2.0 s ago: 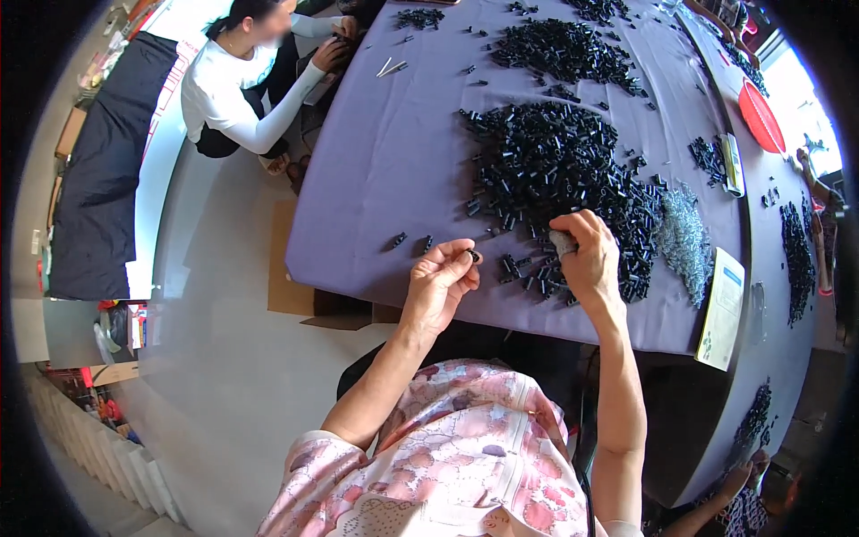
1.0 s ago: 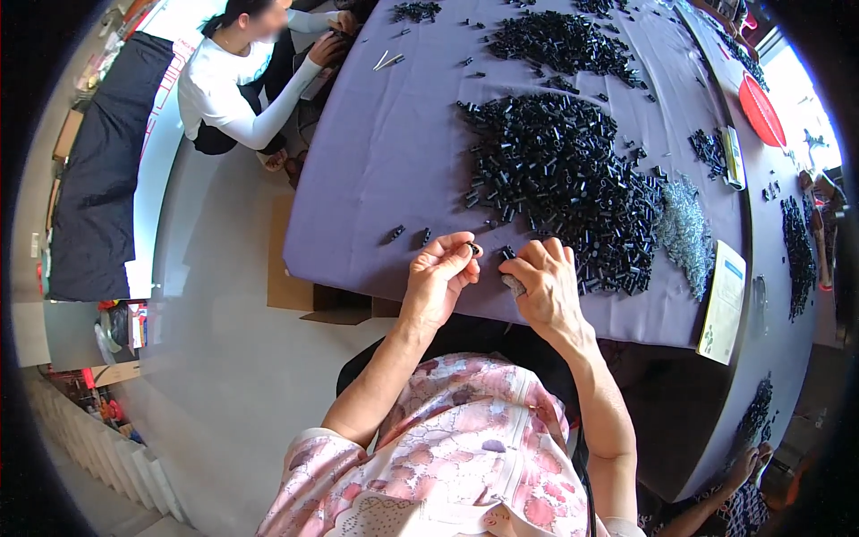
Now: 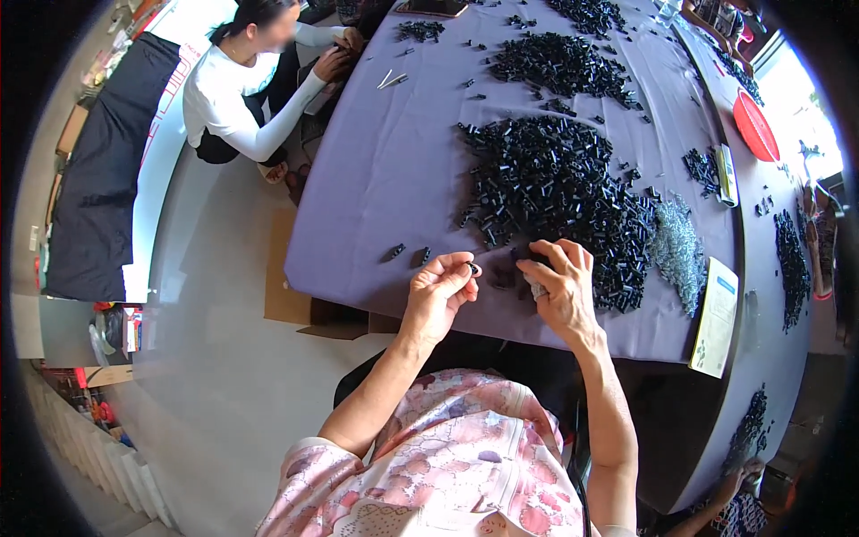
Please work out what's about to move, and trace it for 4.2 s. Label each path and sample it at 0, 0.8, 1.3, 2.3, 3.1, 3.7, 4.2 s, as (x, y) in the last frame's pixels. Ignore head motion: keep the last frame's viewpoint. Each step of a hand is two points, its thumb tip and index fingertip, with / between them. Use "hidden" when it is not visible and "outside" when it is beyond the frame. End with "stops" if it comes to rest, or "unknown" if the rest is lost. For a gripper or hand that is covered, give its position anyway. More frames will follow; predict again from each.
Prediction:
left hand: (464, 268)/(468, 256) (464, 268)/(468, 256) (465, 269)/(468, 256) (465, 268)/(469, 256) (466, 267)/(471, 256) (466, 267)/(471, 256) (477, 272)/(487, 260)
right hand: (541, 284)/(524, 262) (546, 265)/(537, 245) (539, 271)/(534, 248) (547, 236)/(536, 218) (541, 240)/(534, 228) (537, 260)/(528, 249) (529, 278)/(518, 259)

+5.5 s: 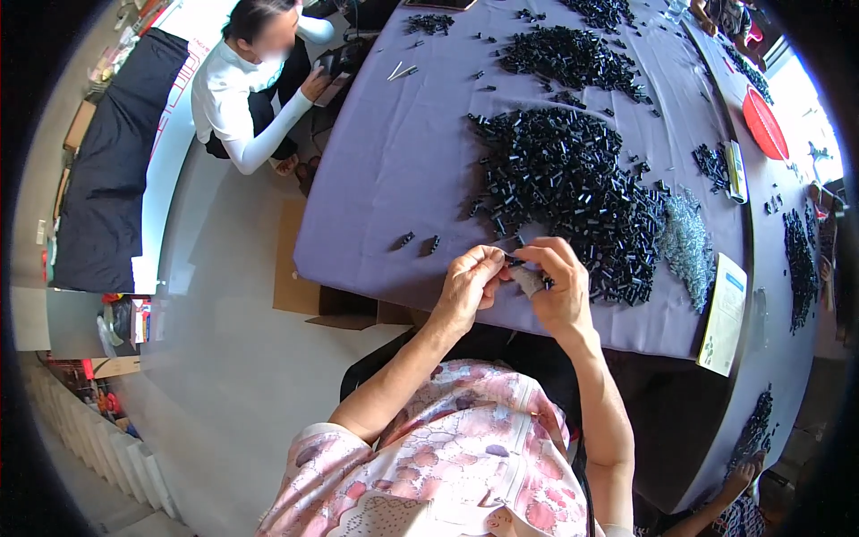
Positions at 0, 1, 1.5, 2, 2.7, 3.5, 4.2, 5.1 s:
small black plastic clip piece: (506, 260) (510, 267) (514, 269) (514, 269) (514, 269) (512, 266) (516, 289) (521, 295)
small black plastic clip piece: (517, 262) (520, 272) (519, 275) (519, 277) (517, 274) (515, 270) (520, 295) (526, 299)
left hand: (498, 250)/(503, 262) (500, 262)/(508, 254) (505, 267)/(510, 256) unknown
right hand: (530, 275)/(522, 255) (522, 296)/(525, 278) (522, 296)/(526, 278) (524, 297)/(525, 281) (533, 299)/(526, 276) (529, 292)/(522, 274) (503, 308)/(511, 266) (501, 312)/(514, 284)

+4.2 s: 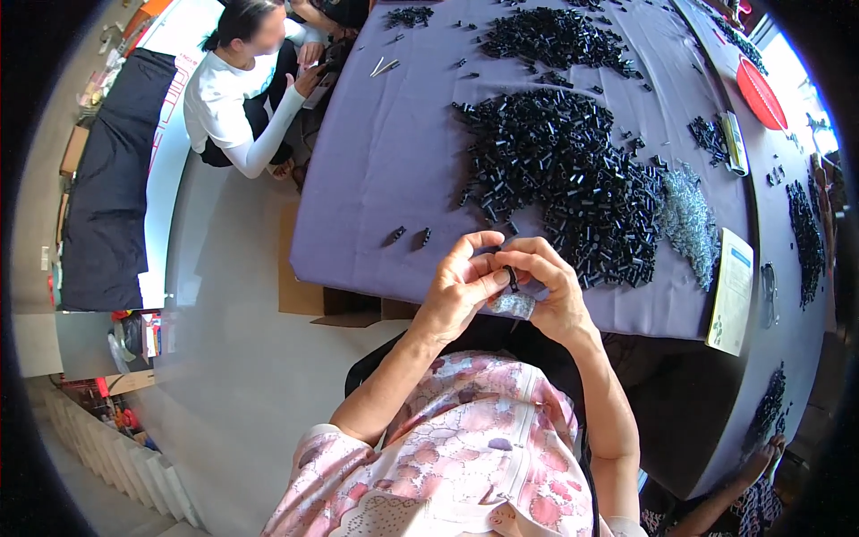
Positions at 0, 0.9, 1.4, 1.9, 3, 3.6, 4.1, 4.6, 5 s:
small black plastic clip piece: (511, 277) (517, 283) (521, 281) (520, 281) hidden hidden hidden (435, 239) (435, 239)
left hand: (504, 268)/(500, 236) (500, 283)/(508, 251) (500, 280)/(512, 253) (508, 277)/(514, 257) (459, 250)/(454, 243) (441, 238)/(444, 227) (473, 257)/(473, 248) (507, 249)/(508, 242) (509, 245)/(509, 236)
right hand: (497, 297)/(502, 254) (494, 301)/(505, 272) (501, 290)/(509, 270) (507, 298)/(511, 262) (619, 315)/(623, 303) (683, 282)/(687, 279) (685, 292)/(688, 275) (656, 289)/(664, 264) (657, 289)/(662, 267)

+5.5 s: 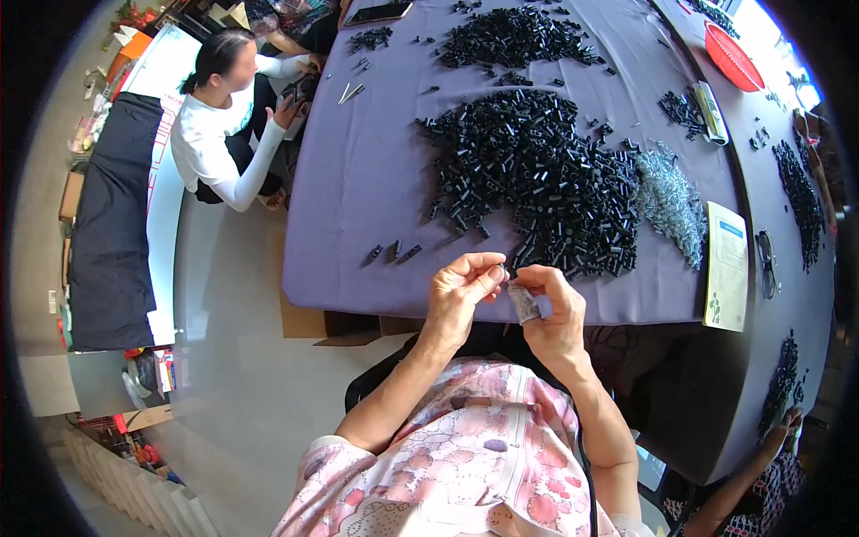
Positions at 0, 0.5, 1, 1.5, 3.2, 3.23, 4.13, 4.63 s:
small black plastic clip piece: (503, 273) (505, 280) (511, 284) (513, 266) (467, 272) (461, 270) (455, 267) (475, 262)
left hand: (498, 269)/(500, 257) (495, 275)/(499, 267) (499, 278)/(504, 272) (503, 257)/(506, 252) (457, 268)/(461, 261) (448, 266)/(453, 259) (445, 263)/(447, 257) (463, 260)/(463, 251)
right hand: (527, 302)/(523, 272) (524, 298)/(521, 275) (578, 276)/(584, 263) (664, 252)/(660, 228) (611, 272)/(613, 255) (597, 274)/(598, 260) (503, 266)/(486, 244) (515, 293)/(492, 264)

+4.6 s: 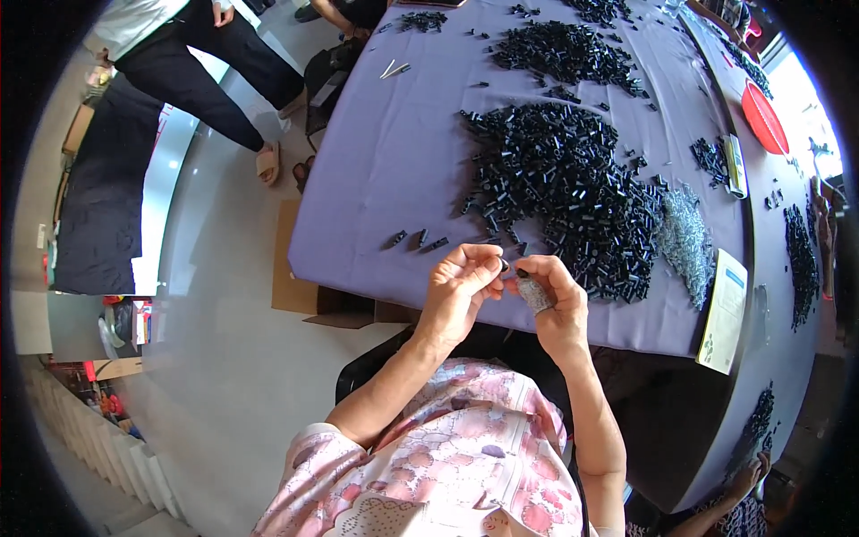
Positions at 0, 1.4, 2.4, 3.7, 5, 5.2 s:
small black plastic clip piece: (503, 264) (488, 226) (489, 237) (500, 237) stops
left hand: (492, 260)/(493, 251) (475, 223)/(477, 217) (481, 236)/(484, 228) (489, 235)/(492, 225) stops
right hand: (534, 302)/(519, 269) (543, 249)/(534, 225) (540, 228)/(525, 210) (518, 210)/(513, 199) (523, 230)/(519, 214) (530, 242)/(524, 226)

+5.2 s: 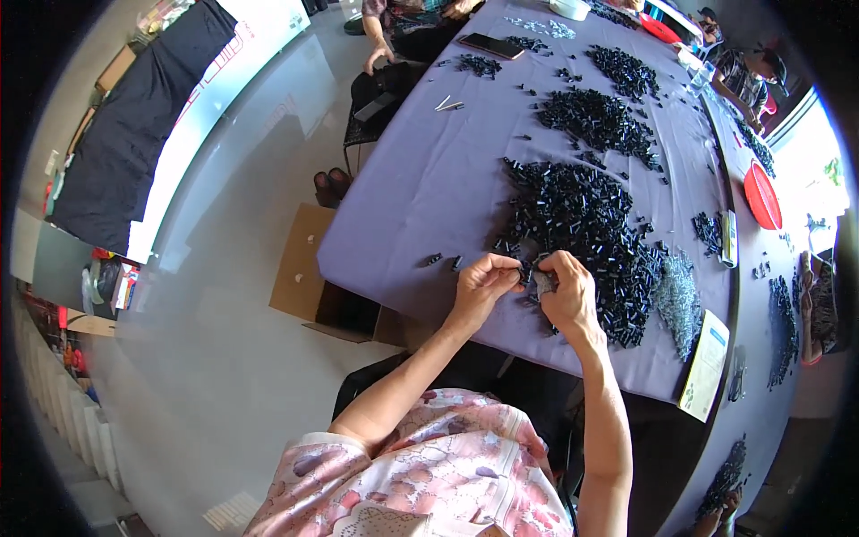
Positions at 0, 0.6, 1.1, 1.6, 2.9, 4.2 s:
small black plastic clip piece: (521, 275) (520, 281) (526, 278) (541, 285) (541, 297) (536, 313)
small black plastic clip piece: (536, 267) (525, 290) (538, 293) (552, 296) (544, 303) (538, 316)
left hand: (513, 271)/(517, 264) (510, 276)/(513, 269) (516, 274)/(520, 267) (530, 282)/(533, 273) (531, 299)/(537, 284) (527, 307)/(528, 283)
right hand: (548, 284)/(546, 269) (533, 306)/(533, 294) (541, 309)/(533, 280) (554, 308)/(562, 295) (553, 334)/(551, 307) (521, 327)/(527, 301)

